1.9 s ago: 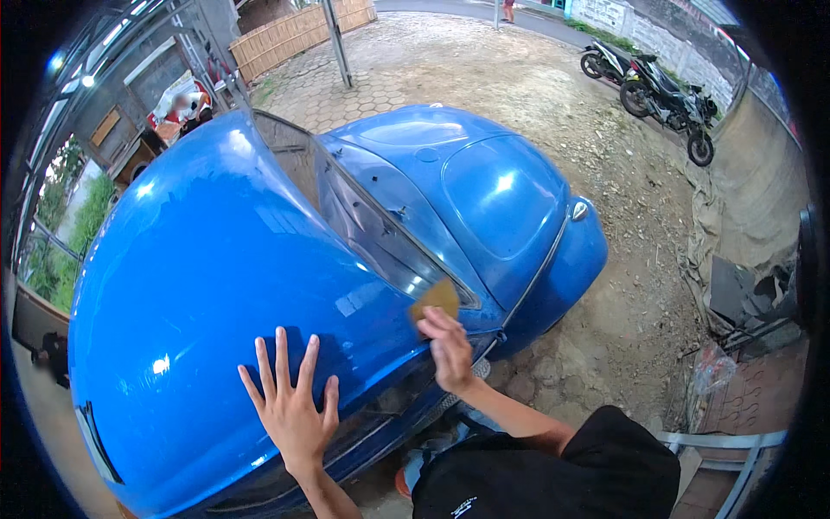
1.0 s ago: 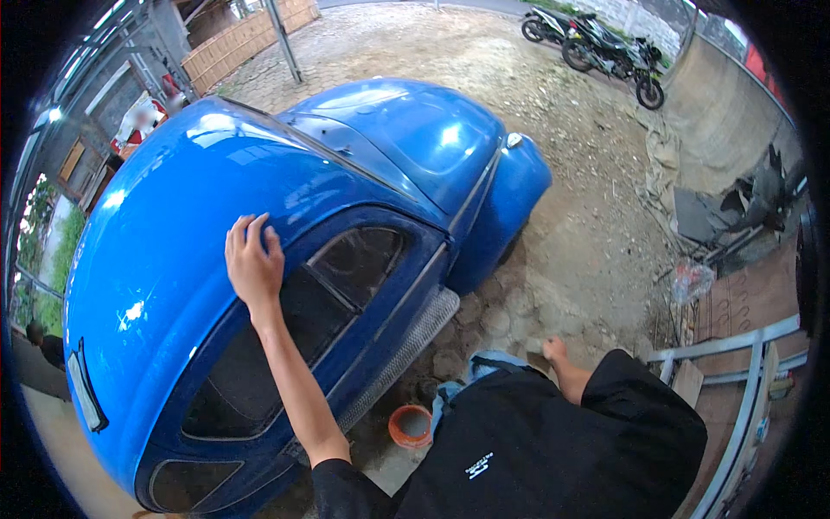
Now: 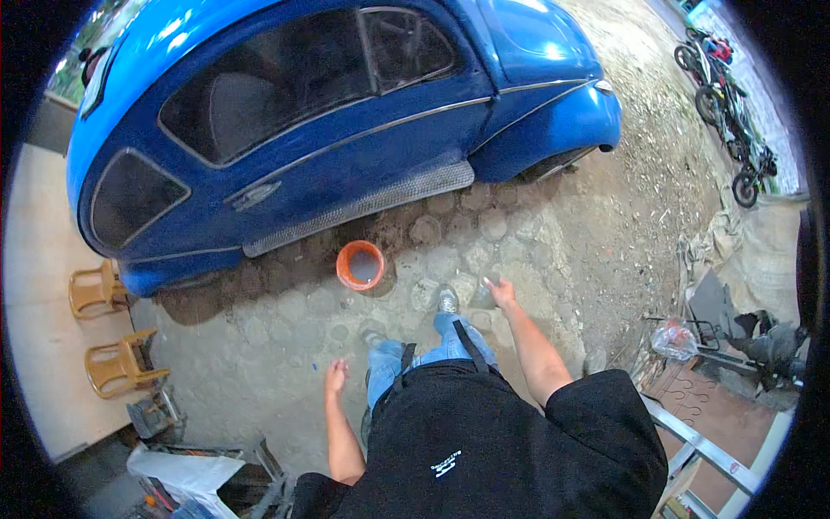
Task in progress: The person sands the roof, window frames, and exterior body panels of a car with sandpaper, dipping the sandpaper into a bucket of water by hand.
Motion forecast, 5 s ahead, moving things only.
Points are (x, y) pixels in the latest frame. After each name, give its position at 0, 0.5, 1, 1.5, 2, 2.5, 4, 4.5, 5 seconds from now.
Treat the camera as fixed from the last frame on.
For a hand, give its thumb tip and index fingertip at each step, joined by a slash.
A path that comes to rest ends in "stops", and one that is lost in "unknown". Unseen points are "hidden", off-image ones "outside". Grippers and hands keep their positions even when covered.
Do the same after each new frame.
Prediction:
folded sheet of sandpaper: (484, 293) (342, 308) (320, 306) (390, 301) (384, 300) (375, 287) (228, 37) (165, 109) (190, 77)
left hand: (341, 358)/(344, 358) (328, 321)/(328, 306) (311, 309)/(314, 306) (334, 327)/(332, 328) (356, 336)/(357, 340) (365, 319)/(365, 323) (163, 204)/(169, 195) (117, 148)/(122, 139) (133, 103)/(133, 94)
right hand: (483, 280)/(485, 280) (352, 313)/(358, 285) (318, 309)/(333, 273) (380, 303)/(389, 296) (389, 301)/(388, 296) (376, 288)/(375, 284) (231, 41)/(224, 27) (176, 114)/(154, 105) (198, 84)/(184, 70)

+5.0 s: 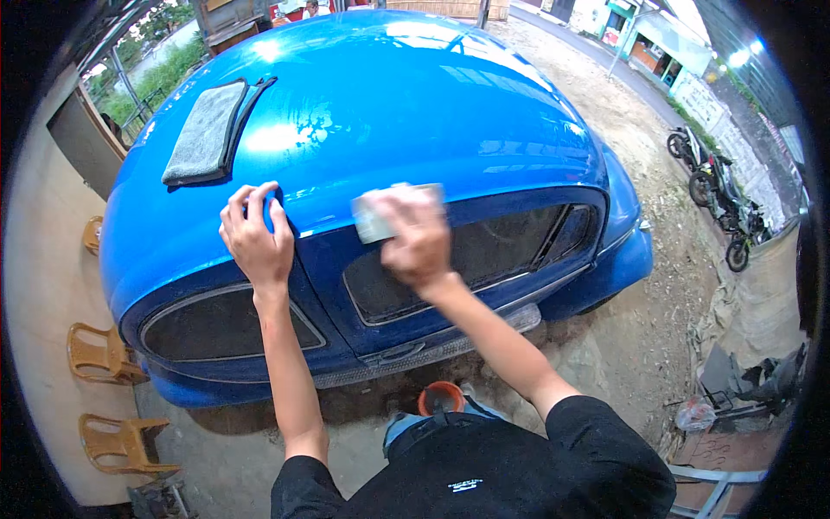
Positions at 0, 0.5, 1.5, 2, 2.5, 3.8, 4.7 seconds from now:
folded sheet of sandpaper: (392, 213) (476, 151) (318, 229) (303, 100) (322, 130) (524, 172) (594, 160)
left hand: (272, 203)/(270, 186) (248, 203)/(241, 173) (257, 211)/(243, 180) (254, 213)/(240, 184) (252, 214)/(240, 182) (278, 207)/(259, 175) (363, 159)/(355, 125)
right hand: (402, 227)/(384, 197) (461, 175)/(459, 139) (315, 257)/(292, 224) (285, 123)/(280, 105) (314, 154)/(300, 125) (517, 184)/(513, 163) (592, 165)/(592, 159)

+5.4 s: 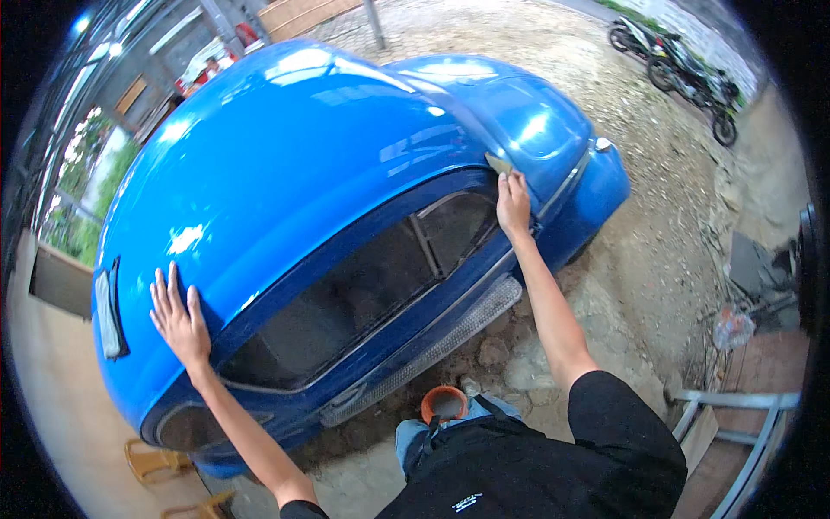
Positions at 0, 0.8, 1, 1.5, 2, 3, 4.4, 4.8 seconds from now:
folded sheet of sandpaper: (501, 166) (237, 308) (207, 340) (220, 326) (274, 332) (220, 359) (474, 172) (491, 181)
left hand: (190, 289)/(170, 266) (154, 355)/(141, 338) (154, 362)/(144, 346) (154, 369)/(158, 361) (155, 370)/(159, 363) (156, 378)/(159, 370) (340, 227)/(324, 223) (332, 224)/(315, 228)
right hand: (502, 174)/(498, 172) (251, 317)/(237, 307) (223, 345)/(203, 340) (240, 332)/(211, 331) (280, 340)/(258, 339) (238, 370)/(215, 364) (461, 194)/(461, 174) (484, 207)/(485, 189)

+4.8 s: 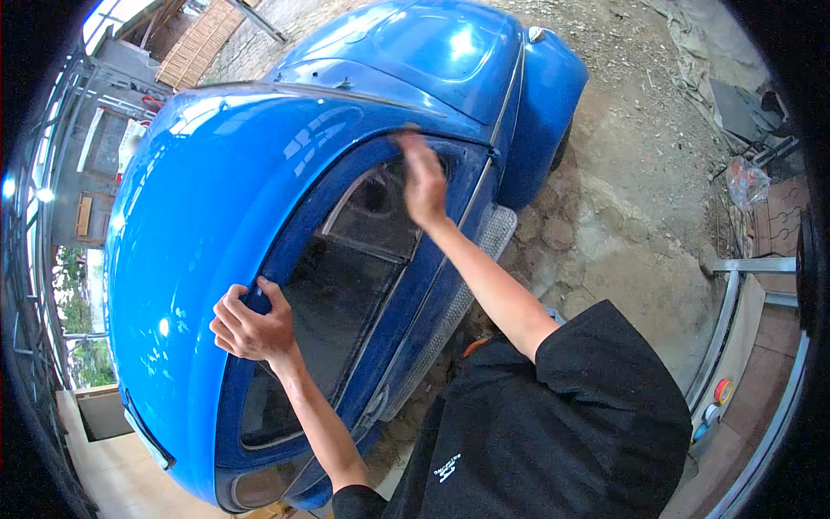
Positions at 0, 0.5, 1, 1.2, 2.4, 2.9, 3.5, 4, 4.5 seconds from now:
folded sheet of sandpaper: (406, 135) (459, 152) (466, 159) (452, 156) (466, 158) (467, 161) (470, 171) (472, 159) (493, 180)
right hand: (413, 166)/(403, 147) (454, 172)/(452, 153) (460, 172)/(463, 160) (447, 174)/(454, 154) (465, 173)/(460, 159) (472, 166)/(462, 157) (469, 162)/(461, 159) (475, 166)/(462, 159) (496, 174)/(490, 169)

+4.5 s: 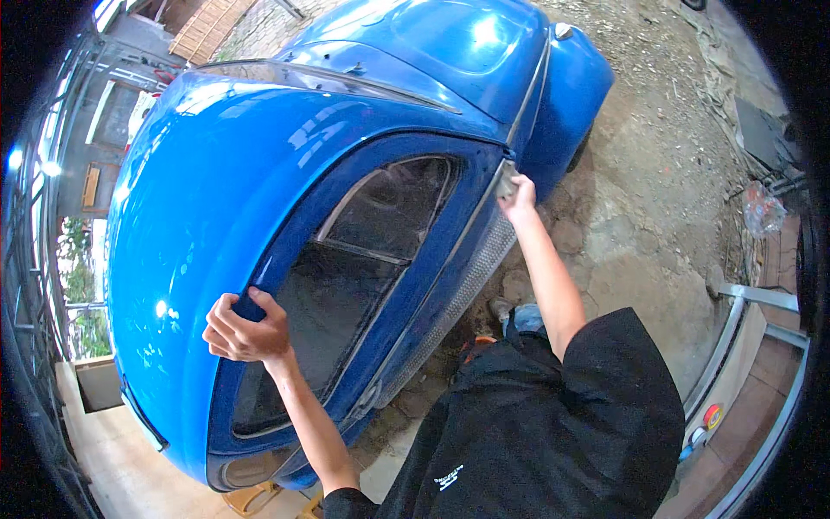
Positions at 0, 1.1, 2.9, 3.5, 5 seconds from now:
folded sheet of sandpaper: (506, 180) (451, 169) (361, 403) (404, 348) (469, 369)
left hand: (246, 286)/(235, 298) (242, 286)/(227, 297) (464, 488)/(464, 488) (396, 430)/(402, 428) (440, 427)/(437, 420)
right hand: (509, 174)/(504, 168) (455, 187)/(459, 166) (385, 400)/(369, 400) (422, 355)/(405, 357) (464, 375)/(469, 370)

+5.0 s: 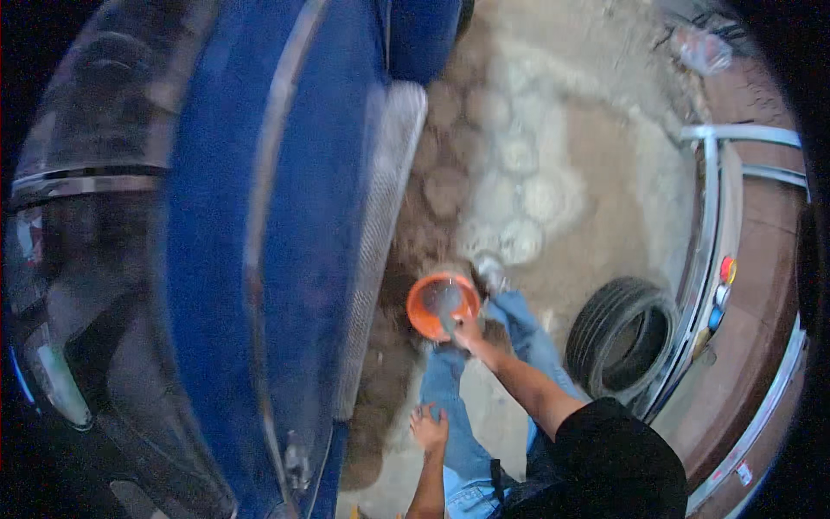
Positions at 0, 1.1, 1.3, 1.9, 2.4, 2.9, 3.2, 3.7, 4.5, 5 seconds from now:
folded sheet of sandpaper: (449, 318) (326, 48) (332, 39) outside hidden hidden hidden hidden hidden hidden
right hand: (445, 328)/(449, 319) (306, 51)/(328, 35) (310, 45)/(333, 40) outside unknown

